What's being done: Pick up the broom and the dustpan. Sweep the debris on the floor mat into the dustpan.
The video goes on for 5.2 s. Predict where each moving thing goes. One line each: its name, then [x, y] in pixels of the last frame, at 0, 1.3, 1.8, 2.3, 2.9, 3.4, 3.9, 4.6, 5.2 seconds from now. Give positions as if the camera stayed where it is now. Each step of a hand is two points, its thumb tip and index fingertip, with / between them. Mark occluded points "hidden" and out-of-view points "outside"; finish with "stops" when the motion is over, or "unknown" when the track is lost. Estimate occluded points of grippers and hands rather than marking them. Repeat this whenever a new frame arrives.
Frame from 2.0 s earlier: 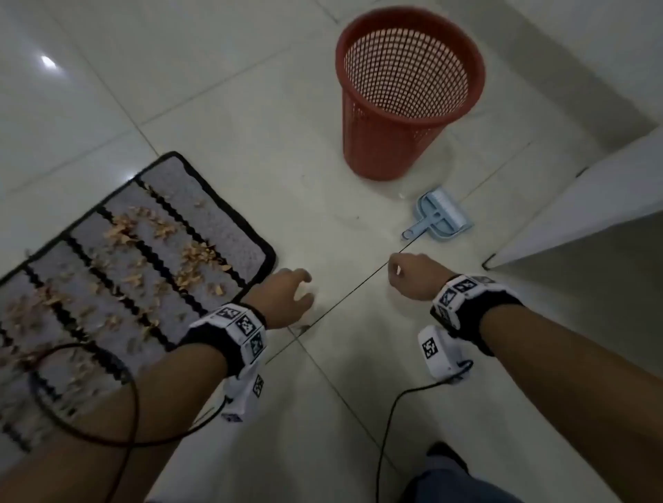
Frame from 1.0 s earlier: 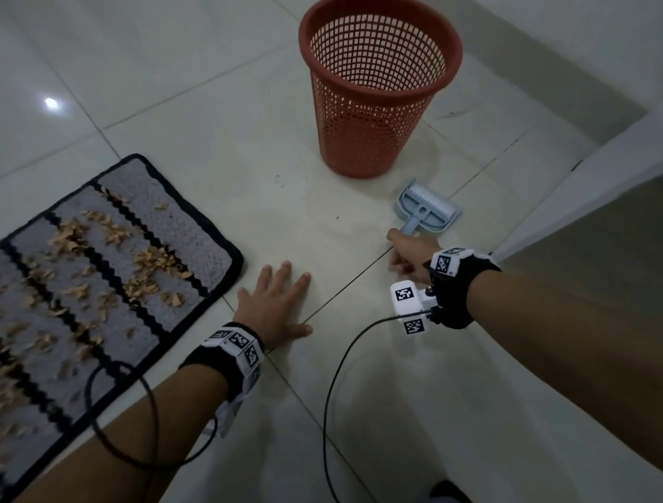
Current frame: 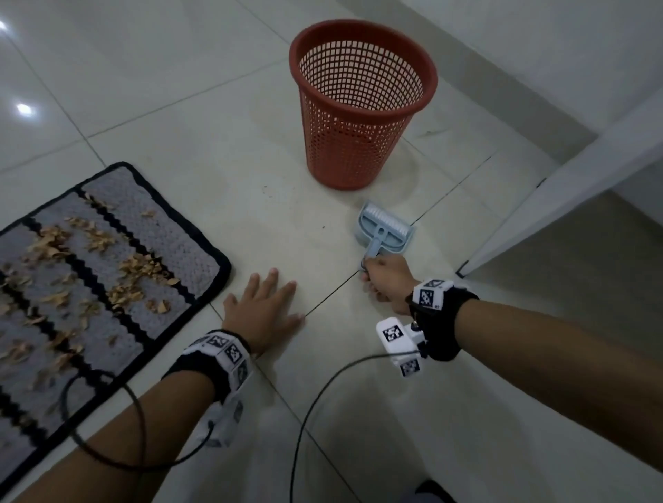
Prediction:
light blue dustpan: [384, 230] [276, 239] [251, 227] [234, 235] outside outside outside outside outside
small blue hand brush: [382, 231] [278, 242] [255, 231] [234, 217] [34, 161] outside outside outside outside
tan debris flakes: [85, 274] [85, 274] [85, 274] [85, 274] [85, 274] [85, 274] [85, 274] outside [34, 378]
left hand: [305, 316]/[293, 284] [283, 261]/[274, 250] [259, 254]/[254, 243] [247, 262]/[241, 247] outside outside outside outside outside
right hand: [368, 260]/[361, 268] [279, 254]/[300, 272] [262, 248]/[271, 258] [242, 235]/[249, 244] [99, 185]/[107, 202] outside outside outside outside

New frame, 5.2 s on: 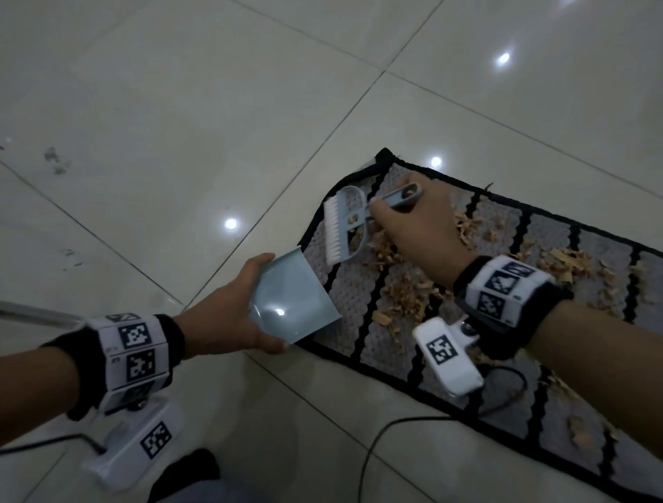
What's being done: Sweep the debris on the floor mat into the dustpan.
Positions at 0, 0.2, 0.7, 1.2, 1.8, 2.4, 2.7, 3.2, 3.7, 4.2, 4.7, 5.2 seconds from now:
light blue dustpan: [292, 298] [296, 287] [301, 290] [301, 279] [296, 291] [314, 286] [329, 287] [353, 354] [376, 347] [387, 334] [389, 328] [387, 326]
small blue hand brush: [353, 221] [360, 233] [369, 216] [410, 245] [382, 249] [389, 242] [449, 217] [443, 184] [427, 215] [427, 229] [425, 247] [411, 292]
tan debris flakes: [408, 290] [406, 287] [406, 282] [413, 287] [407, 288] [410, 285] [414, 273] [413, 268] [410, 275] [414, 279] [410, 285] [391, 314]
left hand: [289, 348]/[276, 252] [291, 338]/[278, 244] [295, 339]/[285, 248] [297, 327]/[287, 241] [294, 339]/[283, 251] [310, 335]/[301, 244] [324, 338]/[316, 244] [360, 419]/[333, 311] [391, 405]/[356, 308] [406, 385]/[374, 300] [415, 385]/[368, 289] [416, 367]/[368, 284]
right hand: [377, 198]/[396, 210] [376, 215]/[399, 226] [394, 204]/[411, 215] [433, 232]/[459, 249] [403, 233]/[424, 244] [408, 224]/[433, 235] [478, 184]/[486, 190] [458, 170]/[454, 171] [441, 212]/[433, 212] [445, 222]/[435, 221] [441, 233]/[437, 237] [426, 277]/[417, 278]

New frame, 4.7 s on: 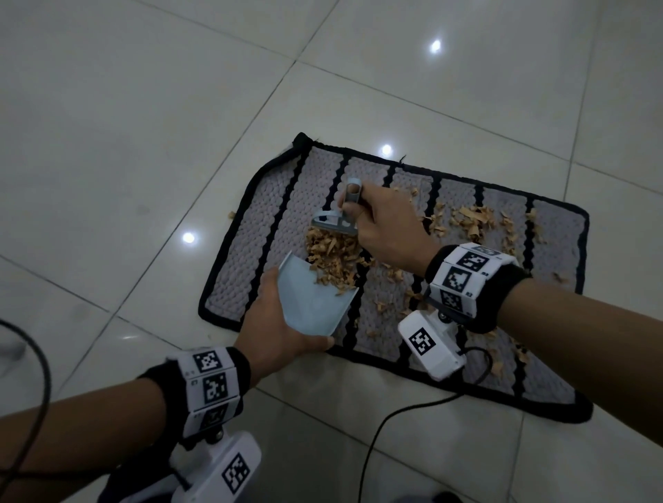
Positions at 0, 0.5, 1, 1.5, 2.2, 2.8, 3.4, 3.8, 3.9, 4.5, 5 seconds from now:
light blue dustpan: [313, 298] [312, 297] [313, 299] [312, 297] [312, 296] [311, 298] [312, 292] [311, 291] [310, 291] [315, 286] [311, 284]
small blue hand brush: [339, 218] [328, 260] [327, 261] [379, 245] [369, 235] [323, 225] [418, 173] [365, 207] [350, 223] [384, 241] [394, 292]
tan debris flakes: [334, 256] [316, 286] [317, 297] [320, 295] [318, 292] stops
left hand: [337, 343]/[293, 266] [340, 328]/[292, 261] [337, 343]/[278, 265] [327, 343]/[277, 265] [328, 341]/[290, 268] [324, 341]/[289, 272] [320, 340]/[284, 256] [318, 340]/[286, 254] [318, 339]/[286, 253] [314, 337]/[288, 247] [306, 335]/[292, 248]
right hand: [350, 203]/[349, 207] [337, 244]/[332, 247] [353, 248]/[334, 251] [387, 220]/[380, 234] [379, 208]/[372, 220] [341, 211]/[332, 217] [433, 162]/[428, 166] [376, 203]/[371, 212] [359, 221]/[353, 226] [405, 219]/[393, 222] [403, 263]/[397, 273]

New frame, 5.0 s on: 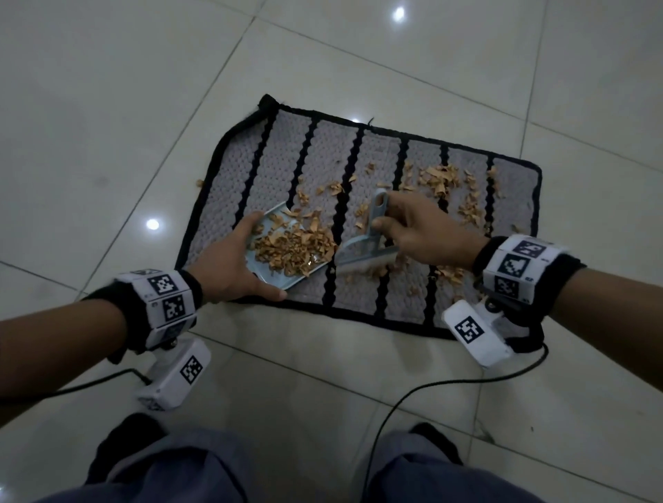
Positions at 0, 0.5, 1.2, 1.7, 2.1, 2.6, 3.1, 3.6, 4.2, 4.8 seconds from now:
small blue hand brush: [368, 247] [368, 240] [361, 211] [359, 212] [358, 226] [311, 145] [356, 161] [371, 160] [302, 216] [303, 208]
right hand: [375, 218]/[370, 228] [375, 208]/[370, 217] [371, 180]/[367, 190] [370, 181]/[366, 192] [364, 192]/[362, 200] [330, 131]/[322, 136] [376, 143]/[367, 146] [376, 163]/[375, 172] [315, 217]/[309, 217] [316, 203]/[307, 200]

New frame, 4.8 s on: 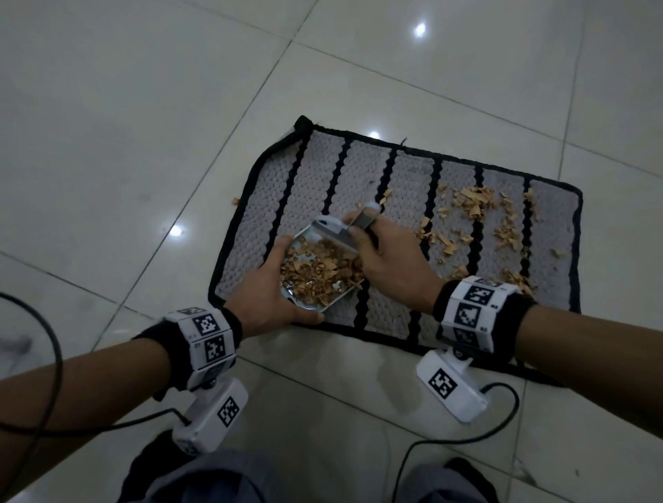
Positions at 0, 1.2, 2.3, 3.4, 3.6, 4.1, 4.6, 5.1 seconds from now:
light blue dustpan: [318, 270] [262, 284] [288, 308] [323, 291] [327, 286] [339, 295] [350, 294] [353, 296]
small blue hand brush: [341, 231] [291, 195] [383, 242] [369, 192] [401, 215] [432, 172] [421, 182] [415, 202]
tan debris flakes: [319, 273] [261, 288] [287, 314] [321, 296] [325, 290] [337, 300] [348, 300] [351, 301]
left hand: [325, 319]/[297, 235] [280, 332]/[230, 254] [300, 361]/[259, 275] [332, 344]/[300, 257] [333, 337]/[301, 250] [343, 346]/[319, 257] [360, 342]/[331, 261] [359, 344]/[331, 265]
right hand: [354, 227]/[345, 223] [308, 184]/[298, 188] [422, 235]/[395, 242] [402, 185]/[382, 189] [436, 207]/[416, 211] [445, 164]/[446, 171] [428, 184]/[434, 198] [424, 201]/[433, 217]

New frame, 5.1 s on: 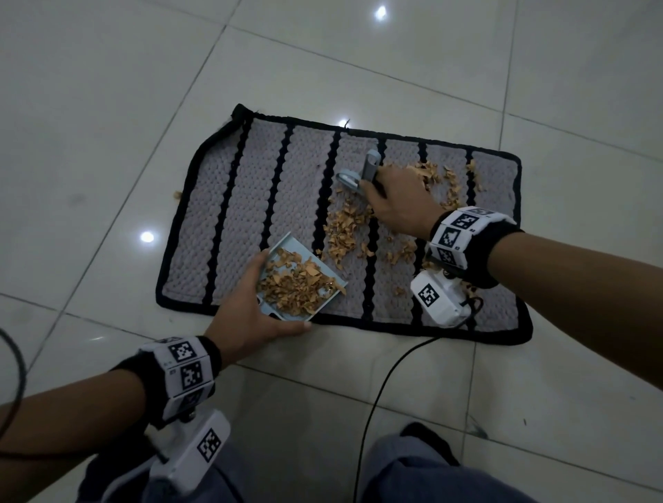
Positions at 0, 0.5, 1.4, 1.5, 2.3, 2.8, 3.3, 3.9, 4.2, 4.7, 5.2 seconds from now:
light blue dustpan: [299, 279] [317, 265] stops
small blue hand brush: [355, 181] [355, 191] [343, 218] [347, 208] [374, 201] [365, 220] [399, 176] [332, 238] [348, 191] [341, 192] [345, 217]
tan debris flakes: [298, 284] [320, 264] [323, 264] [323, 265] [319, 268] stops
left hand: [308, 326]/[276, 251] [332, 307]/[290, 235] [338, 306]/[290, 236] [337, 307]/[290, 237] [330, 311]/[289, 237] stops
right hand: [363, 179]/[373, 195] [360, 187]/[372, 203] [349, 208]/[362, 228] [353, 201]/[365, 221] [381, 184]/[376, 197] [366, 199]/[373, 207] [405, 166]/[409, 180] [344, 245]/[346, 251] [362, 190]/[363, 198] [364, 189]/[353, 189] [354, 219]/[357, 233]

